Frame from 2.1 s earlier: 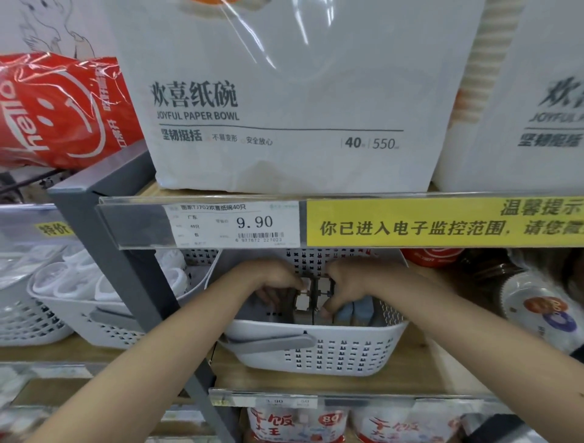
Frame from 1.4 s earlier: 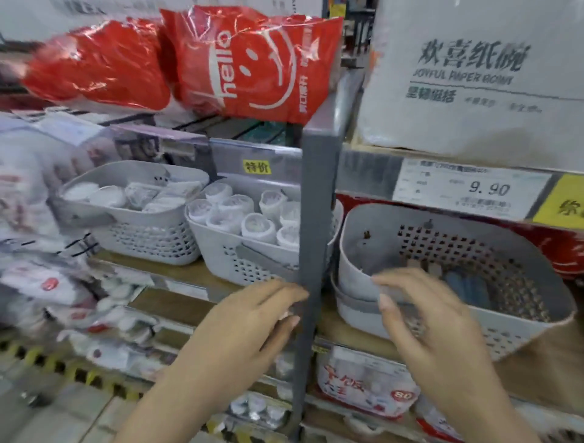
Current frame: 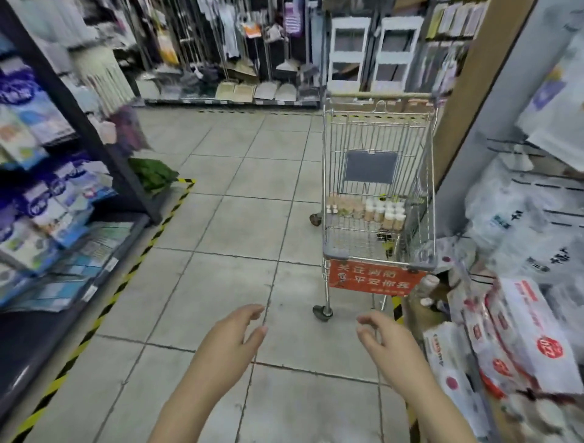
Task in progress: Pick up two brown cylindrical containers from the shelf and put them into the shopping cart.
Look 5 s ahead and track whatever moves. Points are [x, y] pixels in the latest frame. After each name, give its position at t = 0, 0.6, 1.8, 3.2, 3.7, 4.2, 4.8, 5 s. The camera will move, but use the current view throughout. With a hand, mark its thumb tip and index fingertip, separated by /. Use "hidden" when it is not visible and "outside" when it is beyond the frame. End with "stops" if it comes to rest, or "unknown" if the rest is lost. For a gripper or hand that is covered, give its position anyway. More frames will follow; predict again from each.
flat white box with clear top: [329, 210] [329, 210] [329, 210] [328, 208] [332, 210] [367, 172] [400, 150] [396, 170]
flat white box with clear top: [335, 210] [335, 210] [335, 210] [342, 217] [344, 216] [365, 191] [369, 190] [356, 213]
left hand: [263, 321]/[264, 302] [239, 183]/[241, 180] [343, 142]/[349, 146] [331, 203]/[335, 207] [332, 207]/[336, 209] [368, 169]/[374, 168] [413, 144]/[414, 147] [414, 160]/[411, 165]
right hand: [357, 325]/[352, 316] [307, 203]/[307, 199] [336, 185]/[334, 183] [341, 218]/[345, 222] [349, 217]/[350, 223] [371, 195]/[372, 196] [370, 204]/[379, 194] [353, 227]/[361, 223]

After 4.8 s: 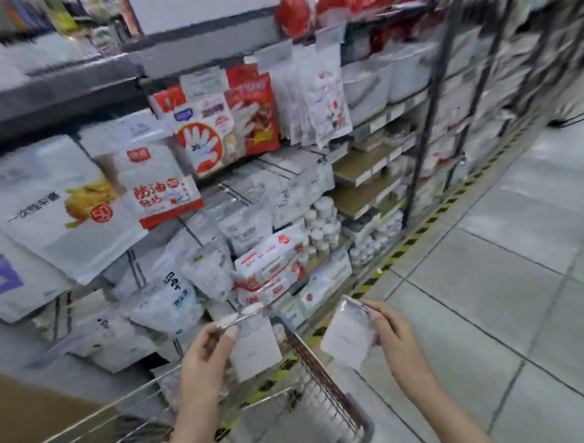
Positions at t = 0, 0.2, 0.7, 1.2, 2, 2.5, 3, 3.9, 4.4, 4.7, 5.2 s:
flat white box with clear top: [251, 343] [354, 270] [517, 180] [489, 124] [515, 60] [501, 23] [485, 8] [464, 33] [455, 52] stops
flat white box with clear top: [349, 332] [452, 269] outside outside [582, 35] [537, 8] outside [468, 22] [468, 27] [466, 28] [465, 31]
left hand: [238, 325]/[235, 327] [341, 248]/[338, 257] [512, 160]/[515, 164] [481, 108]/[481, 114] [506, 52]/[506, 56] [495, 16]/[495, 19] [480, 1]/[473, 6] [465, 35]/[457, 36] [451, 55]/[450, 57] [450, 56]/[453, 53] [452, 55]/[454, 51]
right hand: [371, 310]/[357, 305] [456, 255]/[444, 253] outside outside [580, 41]/[571, 44] [539, 11]/[529, 17] outside/[501, 4] [462, 22]/[454, 21] [461, 28]/[457, 30] [460, 29]/[456, 30] [458, 33]/[457, 31]

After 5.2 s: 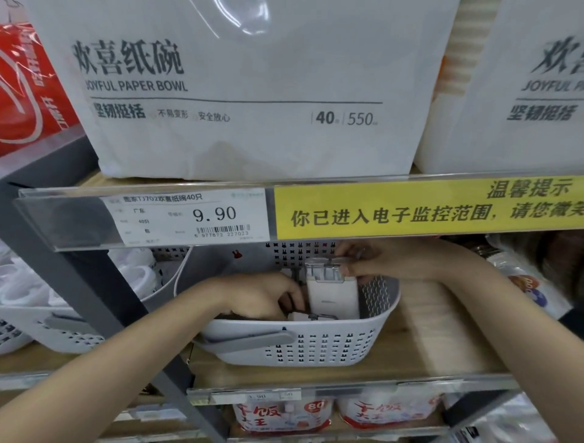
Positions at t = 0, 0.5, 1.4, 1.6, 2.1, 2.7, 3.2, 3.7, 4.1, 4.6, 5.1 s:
flat white box with clear top: [332, 289] [328, 306] [330, 313] [332, 312] [337, 312] hidden hidden hidden hidden hidden hidden
left hand: [283, 320]/[305, 313] [285, 318]/[300, 319] [307, 321]/[295, 324] [308, 319]/[298, 325] [302, 297]/[296, 297] outside/[55, 441] unknown
right hand: [337, 271]/[333, 266] [339, 316]/[338, 298] [328, 315]/[334, 304] [333, 318]/[333, 299] [319, 303]/[324, 294] [85, 406]/[62, 396] unknown

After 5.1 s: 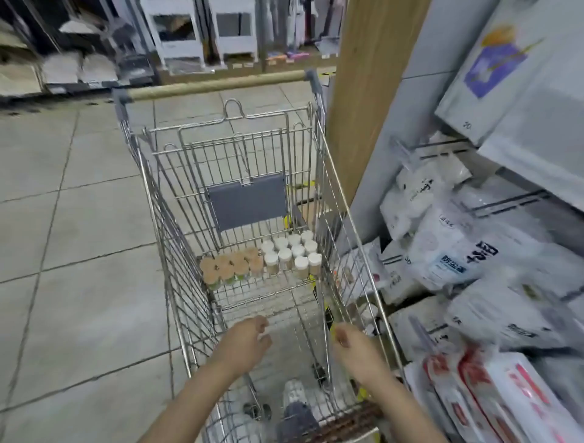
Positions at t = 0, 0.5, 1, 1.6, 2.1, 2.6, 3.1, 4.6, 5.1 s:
white-lidded toothpick jar: [302, 267] [302, 267] [301, 265] [285, 271] [249, 257] [291, 301] hidden hidden hidden
white-lidded toothpick jar: [315, 264] [315, 264] [314, 261] [311, 270] [308, 261] [480, 428] hidden hidden hidden
left hand: [271, 332]/[268, 317] [293, 289]/[290, 288] [308, 267]/[303, 255] [290, 269]/[283, 260] [252, 249]/[246, 238] [285, 275]/[294, 278] unknown
right hand: [332, 342]/[329, 338] [313, 282]/[314, 269] [315, 270]/[316, 249] [309, 274]/[316, 258] [301, 272]/[316, 253] [486, 434]/[520, 401] unknown

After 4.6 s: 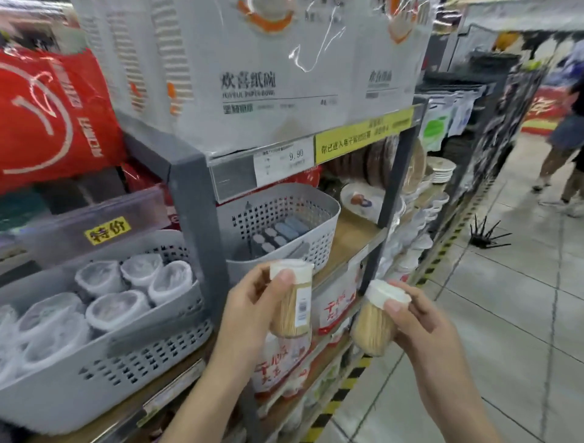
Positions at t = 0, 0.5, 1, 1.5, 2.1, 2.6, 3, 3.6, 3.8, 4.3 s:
white-lidded toothpick jar: [291, 298] [289, 210] [267, 220] [261, 244] [267, 253] [260, 266] [259, 266] [260, 263] [260, 262] hidden
white-lidded toothpick jar: [379, 318] [345, 194] [302, 205] [290, 227] [284, 245] [280, 252] [282, 250] [282, 250] [282, 250] hidden
left hand: [290, 275]/[302, 269] [284, 193]/[274, 185] [267, 206]/[259, 196] [269, 241]/[250, 237] [274, 258]/[258, 255] [252, 266]/[254, 266] [252, 267]/[250, 271] [250, 270]/[247, 280] [254, 264]/[250, 272] [275, 215]/[266, 202]
right hand: [375, 304]/[382, 281] [358, 182]/[342, 178] [298, 206]/[292, 189] [294, 234]/[278, 220] [290, 247]/[272, 247] [288, 249]/[282, 254] [285, 253]/[257, 235] [282, 251]/[256, 236] [281, 248]/[260, 236] [292, 209]/[277, 201]

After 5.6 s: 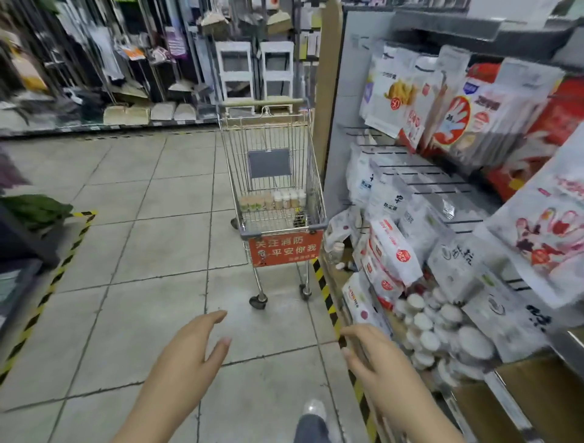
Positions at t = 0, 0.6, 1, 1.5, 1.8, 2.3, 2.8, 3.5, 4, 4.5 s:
white-lidded toothpick jar: [277, 201] [277, 201] [277, 201] [277, 201] [277, 201] [277, 201] [279, 200] [272, 185] [264, 150] [283, 118]
white-lidded toothpick jar: [286, 200] [286, 200] [286, 200] [286, 200] [286, 200] [286, 200] [286, 199] [286, 183] [286, 151] [314, 128]
left hand: [228, 335]/[226, 307] [237, 208]/[232, 199] [236, 172]/[234, 167] [266, 176]/[266, 175] [267, 184]/[266, 185] [278, 191]/[273, 191] [281, 195]/[274, 193] [278, 180]/[270, 180] [268, 141]/[266, 143] [284, 104]/[289, 111]
right hand: [340, 347]/[334, 330] [290, 206]/[287, 201] [290, 184]/[287, 182] [294, 185]/[292, 186] [290, 188]/[289, 189] [286, 195]/[288, 192] [285, 207]/[288, 198] [283, 188]/[287, 178] [283, 152]/[290, 147] [315, 121]/[321, 125]

